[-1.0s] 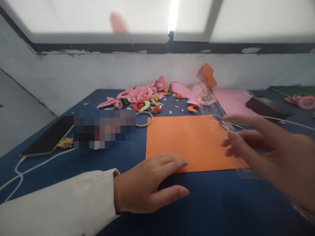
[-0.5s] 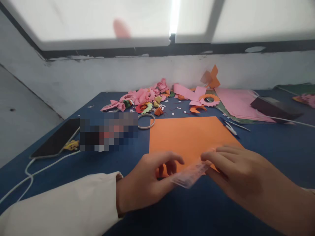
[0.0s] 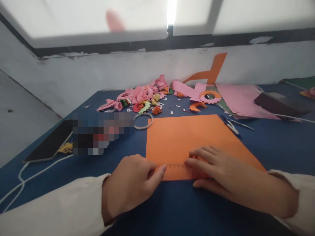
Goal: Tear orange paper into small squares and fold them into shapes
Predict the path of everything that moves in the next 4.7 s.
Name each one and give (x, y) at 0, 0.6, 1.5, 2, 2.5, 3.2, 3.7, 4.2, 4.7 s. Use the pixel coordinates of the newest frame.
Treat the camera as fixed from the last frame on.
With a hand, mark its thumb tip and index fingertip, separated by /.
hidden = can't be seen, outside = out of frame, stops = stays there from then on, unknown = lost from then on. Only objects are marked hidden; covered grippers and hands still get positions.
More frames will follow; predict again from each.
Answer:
clear plastic ruler: (182, 172) (183, 176) (178, 169) (179, 171) (182, 170) (184, 166) (182, 166) (180, 162) (180, 162)
orange paper sheet: (193, 143) (193, 143) (193, 142) (188, 142) (196, 141) (196, 139) (195, 139) (185, 136) (189, 135)
left hand: (163, 165)/(146, 181) (175, 207)/(173, 187) (153, 188)/(161, 179) (150, 196)/(159, 184) (154, 193)/(161, 180) (158, 176)/(174, 171) (170, 182)/(172, 171) (165, 175)/(172, 169) (164, 174)/(172, 167)
right hand: (194, 180)/(186, 166) (195, 183)/(182, 172) (215, 174)/(199, 155) unknown

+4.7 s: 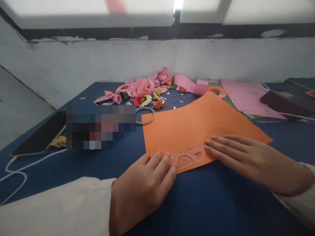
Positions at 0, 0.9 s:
clear plastic ruler: (184, 160) (186, 153)
left hand: (169, 173)/(175, 165) (158, 154)/(165, 150)
right hand: (228, 156)/(208, 150) (237, 166)/(213, 153)

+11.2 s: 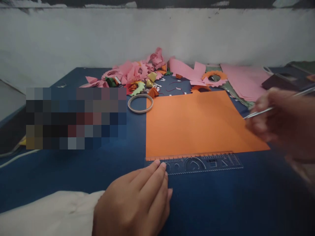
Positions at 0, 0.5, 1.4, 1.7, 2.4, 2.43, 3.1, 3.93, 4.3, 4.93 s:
clear plastic ruler: (194, 164) (186, 164) (182, 164) (182, 164) (184, 164) (184, 164) (186, 163) stops
blue and silver drawing compass: hidden (200, 124) (195, 137) (192, 137) (190, 139) (190, 139) (213, 134) (215, 137) (214, 137) (215, 142)
left hand: (168, 188)/(170, 182) (166, 186)/(168, 178) (163, 188)/(168, 180) (163, 188)/(168, 181) (159, 185)/(170, 180) (159, 185)/(169, 180) (164, 180)/(169, 181) (167, 188)/(175, 179) stops

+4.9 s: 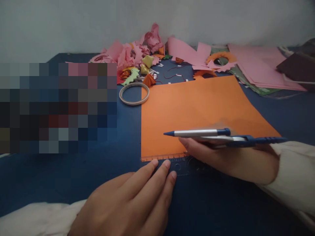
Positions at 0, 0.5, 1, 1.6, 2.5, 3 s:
clear plastic ruler: (191, 165) (197, 165) (195, 164) stops
blue and silver drawing compass: (228, 140) (287, 122) (255, 118) (251, 121) (249, 122) (302, 102)
left hand: (163, 197)/(175, 181) (165, 203)/(176, 182) (160, 200)/(175, 184) (160, 202)/(174, 185) (161, 202)/(175, 184) (161, 199)/(173, 182)
right hand: (178, 141)/(201, 155) (219, 139)/(226, 140) (223, 138)/(223, 149) (221, 140)/(222, 154) (219, 141)/(220, 155) (253, 130)/(250, 146)

